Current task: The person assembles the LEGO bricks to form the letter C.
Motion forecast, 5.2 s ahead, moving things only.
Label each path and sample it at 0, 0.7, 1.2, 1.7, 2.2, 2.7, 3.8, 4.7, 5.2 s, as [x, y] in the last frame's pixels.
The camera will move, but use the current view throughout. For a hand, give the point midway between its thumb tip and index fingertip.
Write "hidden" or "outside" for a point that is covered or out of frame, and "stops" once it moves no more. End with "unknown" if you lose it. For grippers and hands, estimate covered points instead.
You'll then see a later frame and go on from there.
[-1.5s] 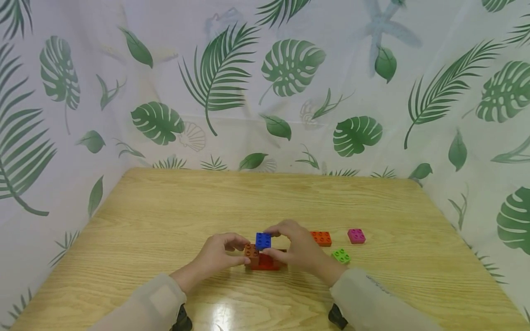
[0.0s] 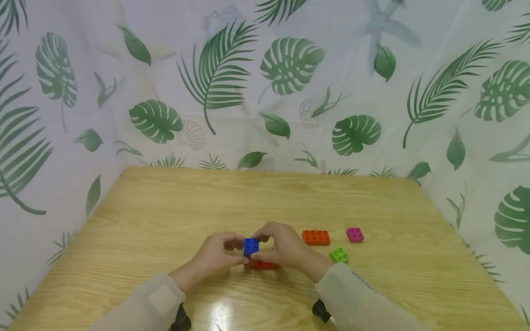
lime green square brick: [339, 256] [339, 256] [339, 256] [339, 256] [339, 256] [339, 256] [336, 251] [287, 234] [259, 237]
right hand: [261, 242] [261, 242] [261, 241] [278, 236] [307, 236] [328, 240] [337, 243] [292, 229] [267, 232]

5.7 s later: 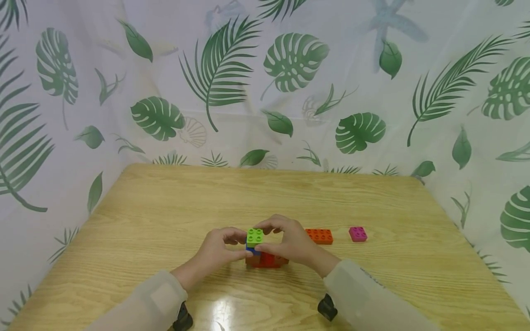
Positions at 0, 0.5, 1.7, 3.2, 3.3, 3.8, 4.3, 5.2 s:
long orange brick: [320, 236] [320, 236] [320, 236] [320, 236] [320, 236] [317, 235] [313, 234] [278, 229]
right hand: [263, 233] [263, 235] [264, 236] [311, 226] [312, 227] [314, 230] [308, 229] [276, 226]

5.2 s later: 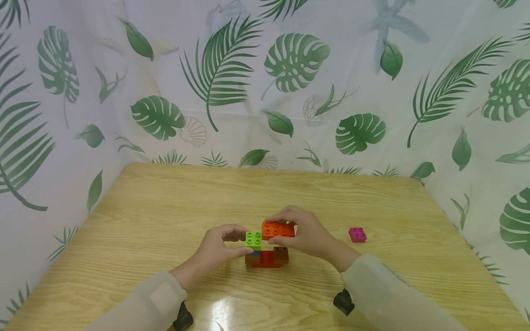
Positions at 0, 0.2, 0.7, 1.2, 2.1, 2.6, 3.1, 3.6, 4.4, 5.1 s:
right hand: [276, 226] [270, 228] [268, 230] [267, 231] [269, 232] [269, 232] [270, 231] [294, 234] [339, 224] [354, 228]

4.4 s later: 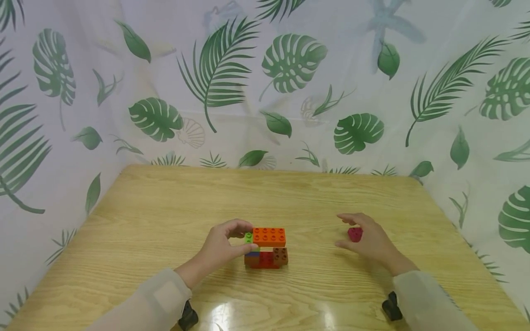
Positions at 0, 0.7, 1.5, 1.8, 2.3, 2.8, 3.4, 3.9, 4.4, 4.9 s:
magenta square brick: [355, 234] [356, 235] [328, 231] [309, 236] [290, 244] stops
right hand: [338, 224] [353, 228] [328, 227] [312, 232] [293, 239] [291, 239] stops

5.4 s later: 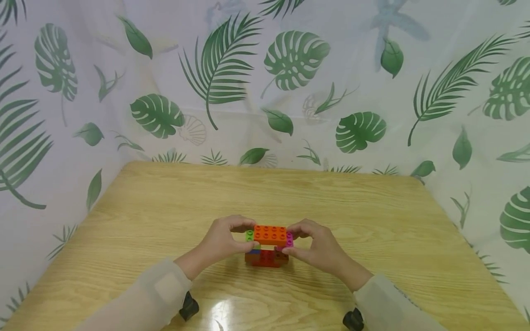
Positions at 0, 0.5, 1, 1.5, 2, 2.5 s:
blue square brick: [254, 252] [254, 252] [254, 252] [254, 249] [255, 237] [256, 237]
long orange brick: [270, 234] [270, 234] [270, 234] [271, 229] [269, 221] [270, 222]
magenta square brick: [289, 240] [289, 240] [289, 241] [287, 239] [282, 230] [282, 232]
red and brown brick assembly: [267, 258] [267, 258] [267, 258] [267, 270] [266, 263] [267, 262]
left hand: [268, 230] [264, 232] [259, 239] [258, 239] [259, 234] [260, 234]
right hand: [291, 236] [291, 235] [291, 236] [292, 231] [291, 224] [291, 226]

